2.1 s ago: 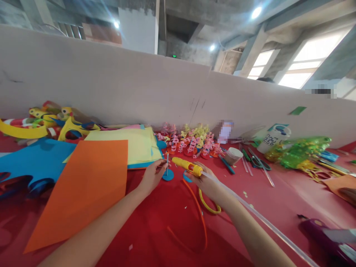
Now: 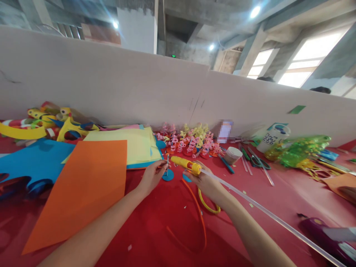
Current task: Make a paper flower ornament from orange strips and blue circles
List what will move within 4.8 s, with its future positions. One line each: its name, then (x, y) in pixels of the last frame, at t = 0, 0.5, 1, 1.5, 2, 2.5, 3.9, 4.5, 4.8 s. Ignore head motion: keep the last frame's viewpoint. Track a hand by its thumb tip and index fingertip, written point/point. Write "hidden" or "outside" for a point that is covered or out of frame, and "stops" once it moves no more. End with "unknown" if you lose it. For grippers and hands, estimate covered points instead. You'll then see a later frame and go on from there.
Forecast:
yellow hot glue gun: (187, 165) (191, 163) (236, 176) (238, 184) stops
orange paper strip: (203, 225) (203, 225) (203, 225) (203, 225) (201, 206) (199, 219) (205, 222) (199, 224) (201, 229)
left hand: (168, 165)/(170, 167) (169, 165)/(170, 166) (169, 165)/(169, 165) (168, 165)/(169, 165) (169, 166)/(169, 166) (170, 166)/(170, 167) (170, 167)/(170, 159) (170, 167)/(171, 160) (171, 168)/(172, 162)
right hand: (184, 171)/(185, 173) (188, 170)/(189, 172) (234, 177)/(238, 186) (198, 184)/(201, 185) (183, 166)/(181, 165) (176, 162)/(173, 161) (174, 162)/(172, 159) (170, 163)/(172, 162) (172, 162)/(173, 163)

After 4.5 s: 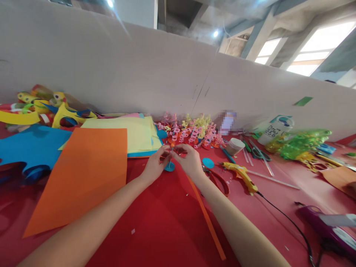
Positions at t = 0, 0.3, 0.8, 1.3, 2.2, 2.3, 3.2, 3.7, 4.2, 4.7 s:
white stick on blue circle base: (170, 162) (170, 162) (170, 163) (171, 162) (172, 159) (172, 159) (176, 163) (175, 159) stops
orange paper strip: (204, 210) (206, 214) (203, 213) (203, 211) (198, 201) (200, 204) (182, 152) (178, 156) (183, 153) (179, 162)
left hand: (171, 156)/(172, 149) (173, 157)/(173, 151) (174, 157)/(173, 159) (174, 157)/(174, 159) (172, 159)/(173, 158) (172, 160)/(173, 159) (178, 163)/(180, 163) (174, 158)/(176, 158) stops
right hand: (172, 151)/(173, 150) (174, 151)/(175, 152) (174, 151)/(174, 153) (175, 150)/(175, 153) (187, 174)/(171, 168) (186, 178)/(173, 174) (183, 151)/(181, 145) (189, 164)/(187, 157) (192, 160)/(189, 159) (184, 174)/(180, 180)

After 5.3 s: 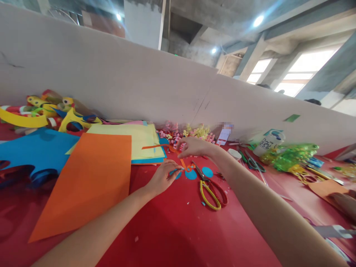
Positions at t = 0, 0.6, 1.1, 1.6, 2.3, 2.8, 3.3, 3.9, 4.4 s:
yellow hot glue gun: (240, 181) (240, 181) (240, 181) (240, 181) (240, 181) (240, 181) (229, 172) (211, 157) (204, 160)
white stick on blue circle base: (179, 172) (181, 170) (181, 170) (181, 169) (181, 170) (176, 166) stops
orange paper strip: (174, 150) (187, 157) (188, 160) (187, 163) (186, 162) (184, 160) (183, 160) (179, 157) (177, 155)
left hand: (181, 171)/(184, 171) (182, 169)/(183, 168) (183, 169)/(182, 160) (183, 170)/(184, 163) (184, 170)/(185, 164) (178, 164)/(176, 161) (175, 163)/(173, 159) stops
right hand: (180, 157)/(177, 152) (190, 161)/(186, 161) (191, 165)/(186, 164) (188, 164)/(185, 164) (185, 164)/(185, 167) (232, 168)/(238, 172) unknown

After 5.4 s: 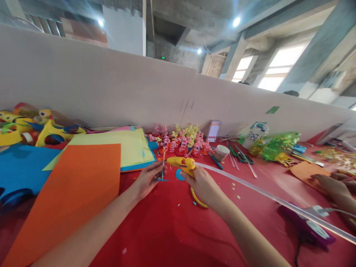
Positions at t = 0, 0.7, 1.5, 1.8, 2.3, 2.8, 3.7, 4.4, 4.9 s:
yellow hot glue gun: (182, 164) (189, 161) (204, 161) (234, 168) (233, 174) (232, 181) stops
white stick on blue circle base: (163, 170) (163, 170) (163, 170) (165, 171) (168, 176) (169, 174) (165, 182) (175, 179) (175, 179)
orange paper strip: (165, 160) (168, 162) (172, 164) (174, 165) (175, 169) (172, 172) hidden (185, 170) (180, 167)
left hand: (164, 167)/(163, 163) (164, 167)/(162, 163) (164, 168)/(162, 165) (167, 169)/(166, 165) (170, 176)/(169, 173) (169, 175)/(170, 173) (173, 181)/(174, 182) (178, 180)/(178, 177) (176, 177)/(176, 175)
right hand: (182, 173)/(184, 176) (187, 169)/(188, 171) (200, 167)/(205, 177) (227, 173)/(231, 177) (216, 173)/(219, 175) (188, 180)/(180, 184) (168, 182)/(167, 182) (180, 170)/(178, 171) (181, 173)/(179, 172)

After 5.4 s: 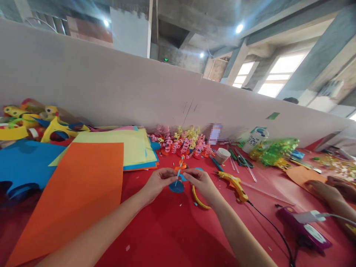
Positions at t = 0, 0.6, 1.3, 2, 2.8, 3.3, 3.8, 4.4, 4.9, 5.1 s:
white stick on blue circle base: (177, 179) (178, 179) (173, 175) (172, 182) (177, 181) (176, 175) (175, 173) (173, 170) (168, 164) (167, 164)
orange paper strip: (181, 168) (183, 166) (180, 170) (185, 172) (190, 173) (182, 165) (180, 165) (177, 162) (173, 161) (172, 161)
left hand: (180, 178)/(177, 174) (179, 179)/(178, 173) (175, 174)/(174, 169) (175, 179)/(176, 176) (181, 180)/(177, 174) (177, 174)/(176, 169) (176, 173)/(175, 169) (173, 170)/(171, 167) (168, 165)/(166, 162) (166, 165)/(165, 161)
right hand: (183, 174)/(180, 174) (184, 174)/(183, 175) (192, 179)/(187, 179) (176, 183)/(177, 185) (180, 168)/(181, 165) (182, 171)/(183, 172) (180, 171)/(178, 173) (188, 166)/(186, 167) unknown

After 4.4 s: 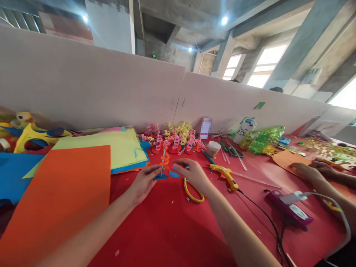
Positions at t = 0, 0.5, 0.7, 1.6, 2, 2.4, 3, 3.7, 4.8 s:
yellow hot glue gun: (226, 174) (225, 170) (225, 169) (179, 161) (177, 163) (176, 163) (175, 164) (176, 163) hidden
white stick on blue circle base: (162, 169) (157, 164) (156, 163) (156, 163) (157, 164) stops
orange paper strip: (166, 161) (162, 160) (161, 160) (158, 155) (158, 156) stops
left hand: (162, 169)/(160, 166) (158, 165)/(155, 161) (156, 164)/(154, 161) (156, 163)/(154, 160) (157, 164)/(155, 161) stops

